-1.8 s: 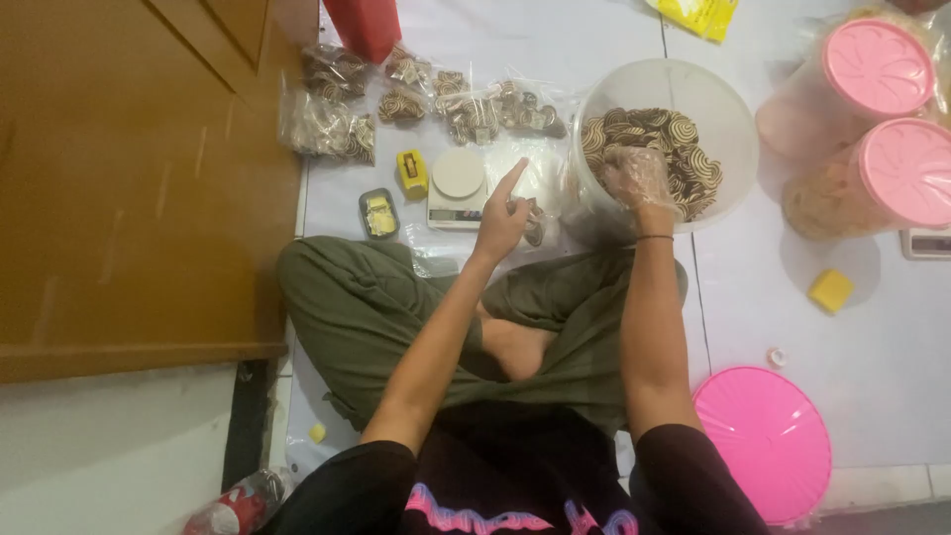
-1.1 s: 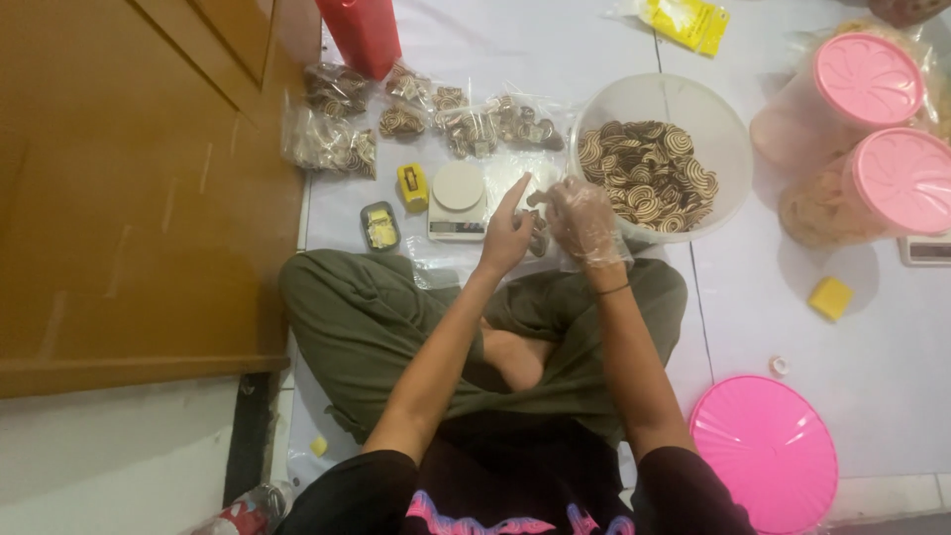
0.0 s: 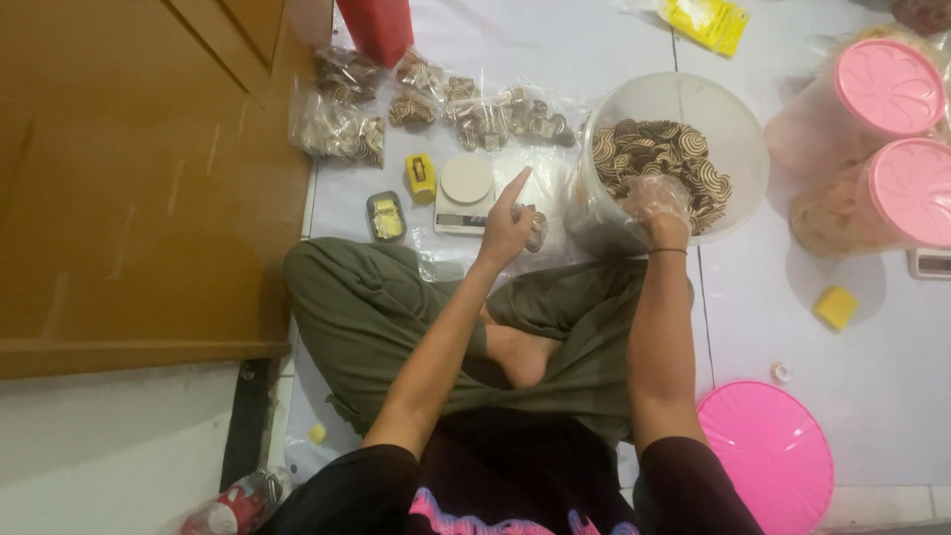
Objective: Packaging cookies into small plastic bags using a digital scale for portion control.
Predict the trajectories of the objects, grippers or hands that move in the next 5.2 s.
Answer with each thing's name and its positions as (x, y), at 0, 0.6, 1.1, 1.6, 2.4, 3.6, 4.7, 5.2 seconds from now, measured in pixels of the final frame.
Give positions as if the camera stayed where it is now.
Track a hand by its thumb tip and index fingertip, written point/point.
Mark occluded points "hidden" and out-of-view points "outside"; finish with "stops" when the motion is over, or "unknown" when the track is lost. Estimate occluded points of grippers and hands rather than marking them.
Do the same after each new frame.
right hand: (618, 209)/(620, 197) (617, 211)/(622, 199) (613, 199)/(624, 208) (614, 197)/(616, 184) (634, 182)/(631, 175) (566, 191)/(566, 189) (602, 192)/(606, 176) (617, 162)/(614, 154)

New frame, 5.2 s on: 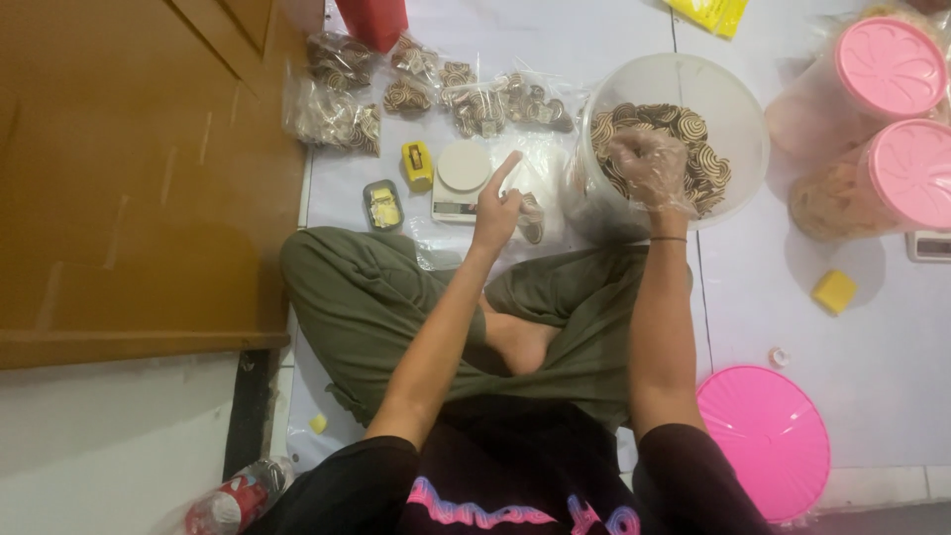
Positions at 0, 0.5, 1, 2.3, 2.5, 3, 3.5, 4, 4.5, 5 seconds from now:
left hand: (518, 203)/(518, 153) (522, 205)/(522, 155) (530, 208)/(533, 156) (527, 213)/(531, 164) (524, 213)/(529, 163) (529, 215)/(532, 167) (527, 209)/(530, 160) (531, 209)/(534, 158) (534, 222)/(545, 165) (523, 210)/(538, 201)
right hand: (615, 145)/(612, 137) (635, 127)/(637, 114) (550, 188)/(543, 179) (590, 188)/(594, 160) (596, 188)/(606, 173) (609, 180)/(600, 168) (615, 157)/(619, 155) (543, 210)/(531, 194) (546, 236)/(540, 194) (556, 189)/(563, 183)

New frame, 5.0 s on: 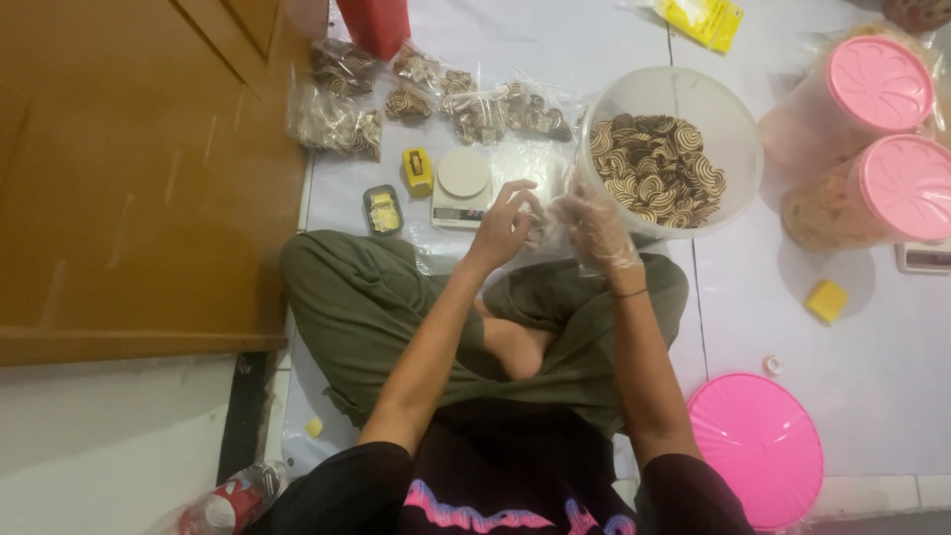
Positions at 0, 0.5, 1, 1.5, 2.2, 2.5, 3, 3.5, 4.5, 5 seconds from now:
small clear plastic bag of cookies: (538, 223) (530, 225) (525, 231) (527, 234) (535, 233) (535, 234) (543, 234) (549, 222) (517, 217) (467, 165)
left hand: (522, 221)/(537, 212) (518, 205)/(528, 204) (520, 215)/(537, 202) (515, 215)/(527, 185) (521, 217)/(532, 182) (526, 216)/(536, 183) (540, 220)/(549, 187) (539, 218)/(551, 181) (466, 187)/(462, 164) (420, 203)/(418, 190)
right hand: (555, 201)/(562, 195) (621, 187)/(640, 171) (621, 183)/(616, 172) (607, 186)/(616, 173) (616, 189)/(621, 184) (618, 181)/(618, 180) (611, 167)/(612, 164) (589, 190)/(586, 175) (518, 199)/(518, 232) (491, 160)/(491, 160)

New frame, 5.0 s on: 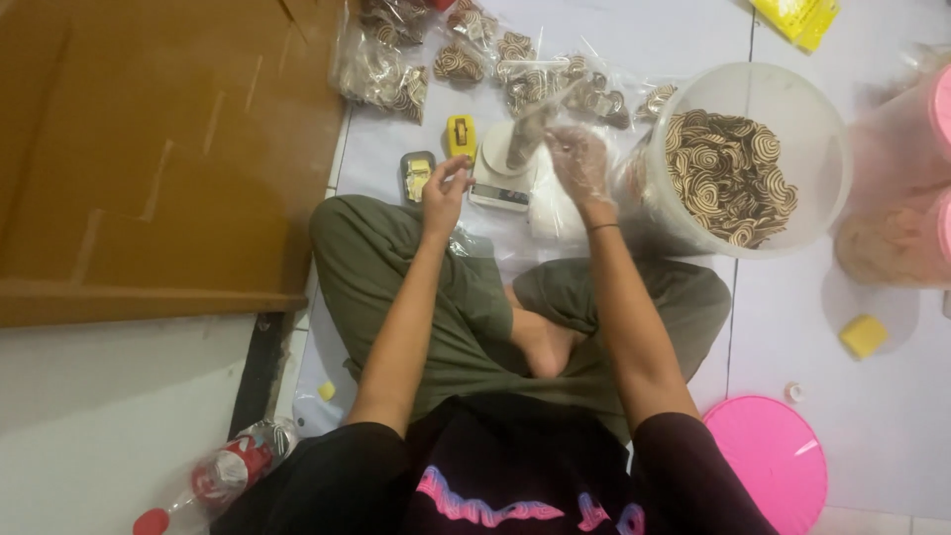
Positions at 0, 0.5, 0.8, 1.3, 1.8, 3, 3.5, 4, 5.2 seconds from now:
small clear plastic bag of cookies: (526, 137) (507, 144) (509, 148) (509, 148) (509, 148) (514, 158) (518, 158) (521, 163) (513, 166)
left hand: (464, 170)/(464, 155) (485, 189)/(486, 172) (474, 186)/(479, 173) (471, 185)/(478, 172) (489, 188)/(500, 171) (497, 205)/(507, 184) (490, 196)/(500, 177) (500, 203)/(493, 161) (506, 215)/(505, 177)
right hand: (548, 133)/(548, 133) (532, 165)/(528, 160) (533, 174)/(540, 163) (550, 176)/(556, 161) (603, 169)/(604, 154) (573, 187)/(565, 173) (690, 172)/(703, 150) (564, 194)/(560, 185) (550, 194)/(552, 171)

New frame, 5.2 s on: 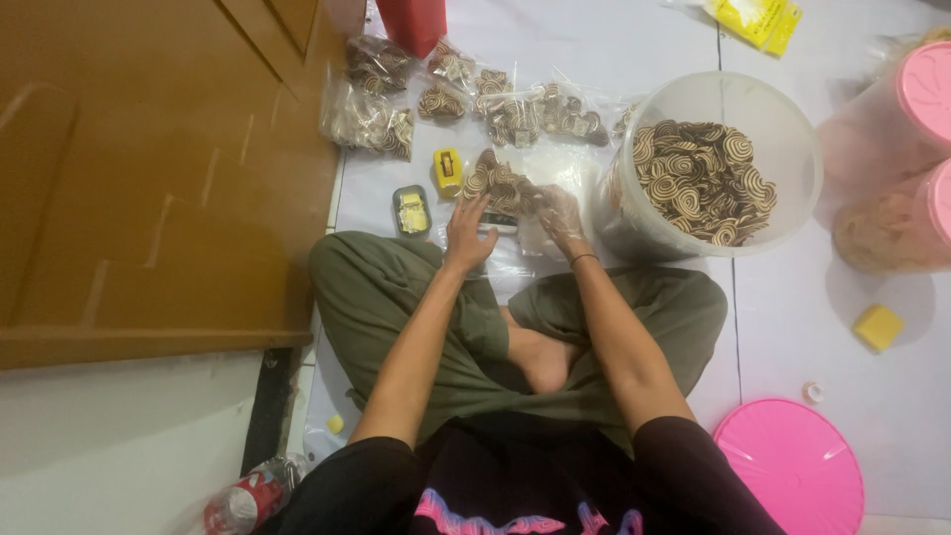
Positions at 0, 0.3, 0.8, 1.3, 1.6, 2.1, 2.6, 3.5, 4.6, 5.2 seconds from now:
brown spiral cookie: hidden hidden hidden hidden hidden hidden hidden (558, 173) (532, 203) (532, 200)
left hand: (496, 231)/(491, 195) (499, 232)/(498, 197) (491, 228)/(493, 200) (489, 223)/(491, 197) (497, 228)/(500, 198) (504, 235)/(509, 205) (505, 238)/(505, 207) (490, 228)/(497, 204) (468, 222)/(467, 180) (474, 225)/(480, 195)
right hand: (536, 207)/(536, 185) (527, 213)/(531, 199) (559, 198)/(548, 179) (621, 188)/(627, 168) (530, 212)/(532, 200) (531, 183)/(519, 171) (517, 208)/(522, 169) (554, 180)/(554, 176) (555, 211)/(567, 191) (529, 197)/(536, 195)

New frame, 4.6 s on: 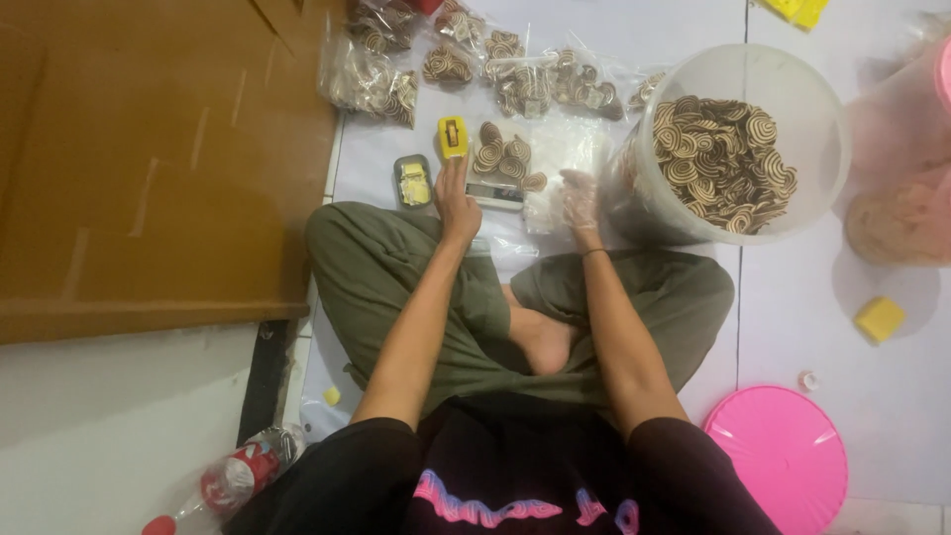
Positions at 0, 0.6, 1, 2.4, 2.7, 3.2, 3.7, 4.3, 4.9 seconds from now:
brown spiral cookie: (535, 181) (535, 177) (553, 165) hidden hidden hidden hidden hidden hidden
left hand: (467, 198)/(467, 155) (473, 202)/(480, 170) (459, 196)/(473, 164) (503, 201)/(497, 166) (499, 195)/(507, 178) (642, 198)/(678, 170) (625, 208)/(669, 176) (622, 216)/(677, 181) (468, 192)/(480, 173)
right hand: (559, 190)/(572, 169) (532, 174)/(539, 172) (554, 159)/(562, 162) (526, 141)/(530, 137) (552, 159)/(555, 130) (661, 179)/(668, 147) (663, 160)/(673, 142) (706, 124)/(714, 116) (575, 134)/(571, 135)

